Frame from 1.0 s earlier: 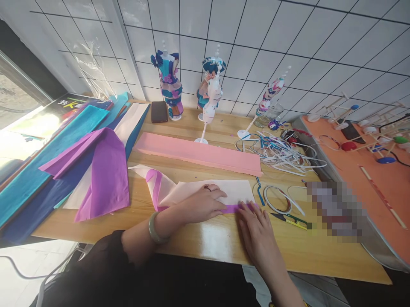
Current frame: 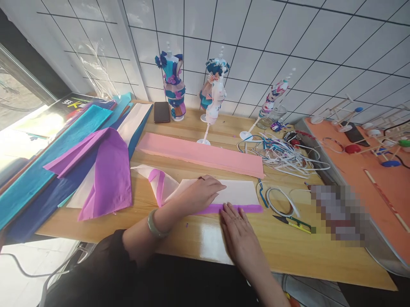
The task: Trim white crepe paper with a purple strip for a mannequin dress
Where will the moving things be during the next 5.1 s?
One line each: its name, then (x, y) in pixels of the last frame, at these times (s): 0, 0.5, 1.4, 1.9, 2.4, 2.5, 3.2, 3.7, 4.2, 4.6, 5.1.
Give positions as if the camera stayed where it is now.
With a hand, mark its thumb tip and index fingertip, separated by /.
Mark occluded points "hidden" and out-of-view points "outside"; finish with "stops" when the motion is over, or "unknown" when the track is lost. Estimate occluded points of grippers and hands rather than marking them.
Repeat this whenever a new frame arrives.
white crepe paper with purple strip: (215, 200) (220, 201) (213, 201) (213, 201) (210, 203) (210, 202) (210, 203) (210, 211) (206, 211) stops
yellow and black thread snips: (295, 223) (295, 223) (287, 220) (297, 232) (261, 203) (259, 203) (276, 219) (271, 230) (269, 224) stops
left hand: (217, 193)/(227, 189) (218, 197)/(224, 195) (220, 192)/(217, 179) (211, 196)/(202, 196) (208, 199)/(200, 199) (207, 199)/(199, 199) (207, 201)/(197, 202) (212, 205)/(203, 206) stops
right hand: (228, 226)/(220, 211) (230, 226)/(224, 208) (297, 233)/(292, 220) (302, 242)/(297, 236) (254, 202)/(253, 208) (255, 203)/(254, 208) (274, 218)/(266, 228) (267, 217)/(259, 230) (266, 212)/(257, 223) (263, 211)/(257, 225) (261, 212)/(259, 225)

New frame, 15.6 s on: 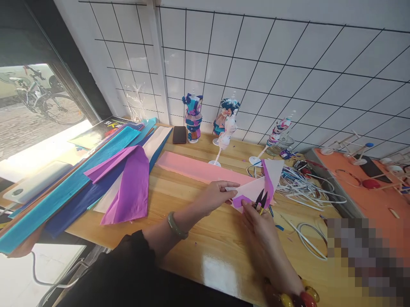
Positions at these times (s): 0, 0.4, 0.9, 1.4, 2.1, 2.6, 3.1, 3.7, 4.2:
white crepe paper with purple strip: (259, 188) (261, 184) (256, 187) (257, 189) (256, 188) (256, 188) (256, 188) (243, 217) (240, 196)
yellow and black thread snips: (260, 205) (251, 192) (240, 209) (241, 211) (239, 210) (238, 219) (221, 230) (213, 244) (213, 244)
left hand: (239, 194)/(240, 186) (235, 190)/(235, 186) (230, 185)/(230, 183) (234, 192)/(235, 192) (234, 190)/(237, 194) (234, 190)/(234, 192) (222, 186)/(227, 183) (221, 211)/(224, 217) (212, 182)/(215, 159)
right hand: (242, 200)/(252, 213) (241, 191)/(242, 200) (240, 202)/(242, 219) (239, 202)/(239, 219) (237, 202)/(239, 220) (231, 212)/(232, 229) (230, 236)/(222, 231) (244, 195)/(236, 184) (244, 181)/(244, 185)

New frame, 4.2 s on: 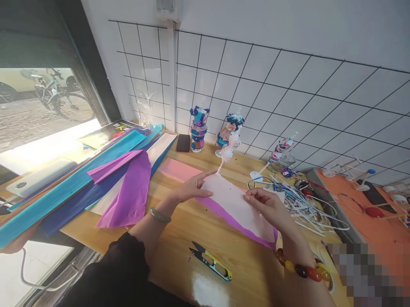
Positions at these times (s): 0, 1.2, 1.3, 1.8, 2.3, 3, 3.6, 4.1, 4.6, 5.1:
white crepe paper with purple strip: (240, 211) (225, 191) (227, 193) (225, 203) (226, 208) (230, 211) (247, 202) (254, 225) (288, 245) (259, 236)
left hand: (213, 194)/(218, 171) (188, 161)/(186, 165) (185, 161)/(183, 164) (185, 163)/(183, 167) (184, 163)/(180, 165) (183, 161)/(182, 163) (189, 165)/(189, 168) (203, 181)/(201, 179) (210, 194)/(212, 191) (203, 174)/(204, 172)
right hand: (245, 196)/(244, 200) (251, 201)/(257, 208) (256, 201)/(260, 208) (253, 203)/(250, 196) (235, 209)/(229, 207) (233, 208)/(230, 199) (262, 195)/(261, 202) (247, 192)/(244, 188) (216, 197)/(212, 191) (196, 203)/(195, 209)

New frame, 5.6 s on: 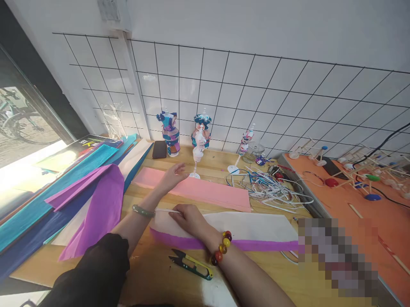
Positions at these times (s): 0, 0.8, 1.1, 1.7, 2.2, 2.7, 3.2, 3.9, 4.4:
white crepe paper with purple strip: (237, 230) (238, 230) (240, 231) (239, 233) (238, 235) (238, 237) (218, 240) (213, 241) (213, 236)
small white mannequin on stand: (199, 151) (198, 151) (198, 150) (160, 133) (175, 165) (175, 166) (181, 171) (170, 174) (158, 167)
left hand: (189, 176)/(187, 164) (199, 170)/(198, 168) (198, 168)/(198, 168) (167, 158)/(168, 154) (177, 188)/(179, 184) (177, 191)/(178, 184) (183, 203)/(181, 194) (174, 192)/(179, 192) (173, 195)/(176, 182)
right hand: (171, 213)/(174, 220) (172, 219)/(176, 223) (170, 221)/(176, 224) (171, 221)/(181, 223) (169, 223)/(181, 226) (175, 220)/(183, 223) (186, 198)/(188, 202) (184, 198)/(188, 203) (182, 205)/(184, 201)

